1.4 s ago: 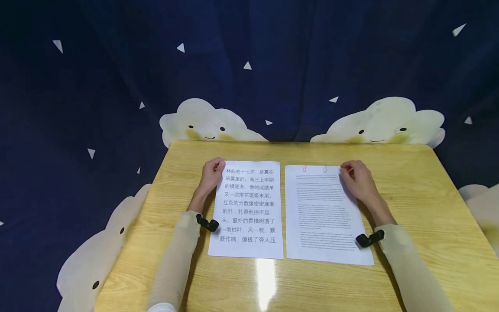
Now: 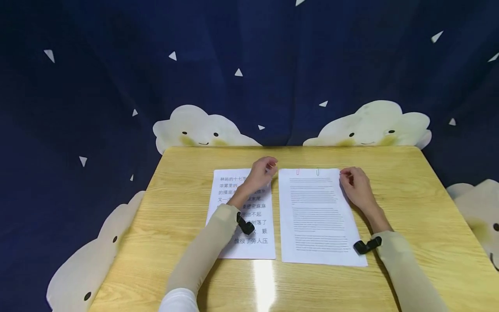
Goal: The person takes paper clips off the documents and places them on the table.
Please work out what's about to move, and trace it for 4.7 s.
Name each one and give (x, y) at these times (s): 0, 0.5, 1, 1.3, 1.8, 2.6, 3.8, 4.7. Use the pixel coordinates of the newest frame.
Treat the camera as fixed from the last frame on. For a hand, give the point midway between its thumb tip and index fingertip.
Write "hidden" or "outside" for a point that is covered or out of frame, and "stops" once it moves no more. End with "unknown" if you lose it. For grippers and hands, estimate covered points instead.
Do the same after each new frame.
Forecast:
document with small printed text: (318, 214) (318, 214) (319, 215) (316, 215) (315, 216) (311, 220) (303, 223) (302, 223)
left hand: (278, 165) (288, 169) (289, 171) (285, 170) (281, 167) (276, 166) stops
right hand: (343, 174) (343, 175) (342, 175) (342, 173) (344, 160) (322, 161) (317, 168) (319, 168)

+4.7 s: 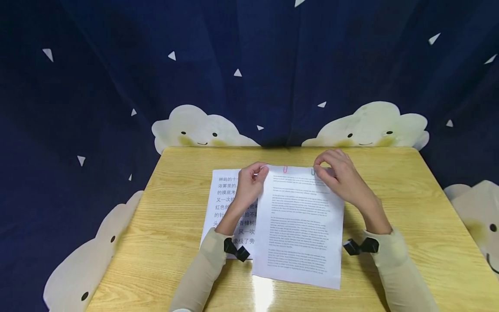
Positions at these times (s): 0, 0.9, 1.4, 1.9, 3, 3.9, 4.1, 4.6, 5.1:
green paper clip: (313, 171) (313, 171) (313, 170) (313, 169) (313, 167) (317, 163) (316, 162) (318, 164) (327, 165)
right hand: (317, 169) (318, 168) (318, 166) (318, 165) (318, 162) (322, 160) (322, 161) (325, 163) (333, 164)

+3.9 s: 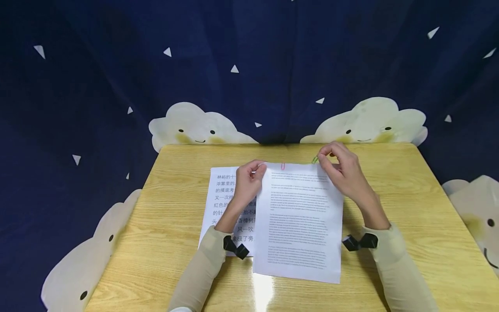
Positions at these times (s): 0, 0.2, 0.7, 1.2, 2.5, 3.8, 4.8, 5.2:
green paper clip: (315, 160) (314, 159) (317, 161) (326, 163) (344, 160) (347, 169) (348, 179) (348, 179)
right hand: (321, 157) (320, 158) (323, 160) (331, 161) (349, 157) (350, 165) (350, 175) (351, 174)

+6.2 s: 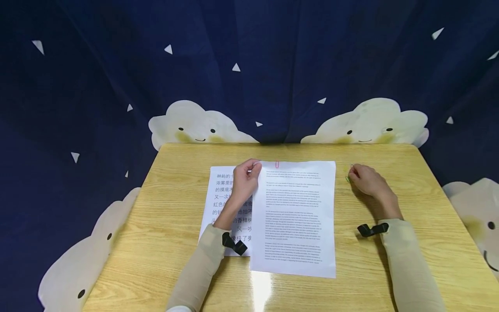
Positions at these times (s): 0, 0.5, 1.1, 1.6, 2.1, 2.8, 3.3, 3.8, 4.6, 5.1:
document with small printed text: (295, 217) (295, 217) (295, 218) (298, 219) (301, 221) (306, 225) (310, 229) (317, 228) (313, 231) (314, 233)
red paper clip: (277, 165) (277, 165) (277, 165) (277, 165) (277, 165) (277, 165) (277, 165) (299, 173) stops
left hand: (265, 164) (265, 164) (265, 164) (267, 165) (270, 167) (276, 169) (282, 173) (285, 178) stops
right hand: (352, 175) (353, 169) (348, 159) (341, 156) (332, 159) (313, 168) (304, 173) stops

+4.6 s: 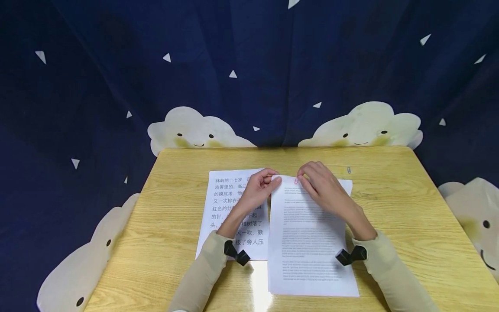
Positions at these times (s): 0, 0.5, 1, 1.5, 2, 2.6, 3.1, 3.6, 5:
red paper clip: (296, 180) (296, 181) (297, 182) (296, 181) (296, 181) (296, 182) (295, 182) (294, 181) (308, 172)
right hand: (300, 178) (300, 178) (301, 178) (300, 177) (301, 178) (301, 177) (301, 177) (300, 177) (312, 171)

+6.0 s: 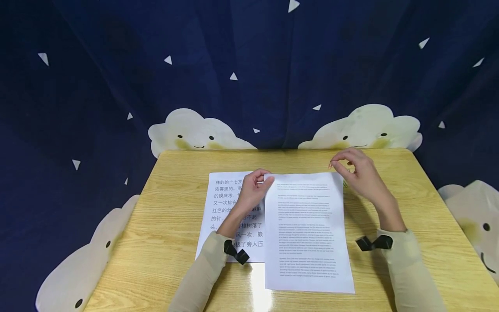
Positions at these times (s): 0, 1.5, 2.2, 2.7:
red paper clip: (330, 165) (350, 172) (350, 183) (351, 184)
right hand: (334, 164) (354, 167) (352, 179) (354, 180)

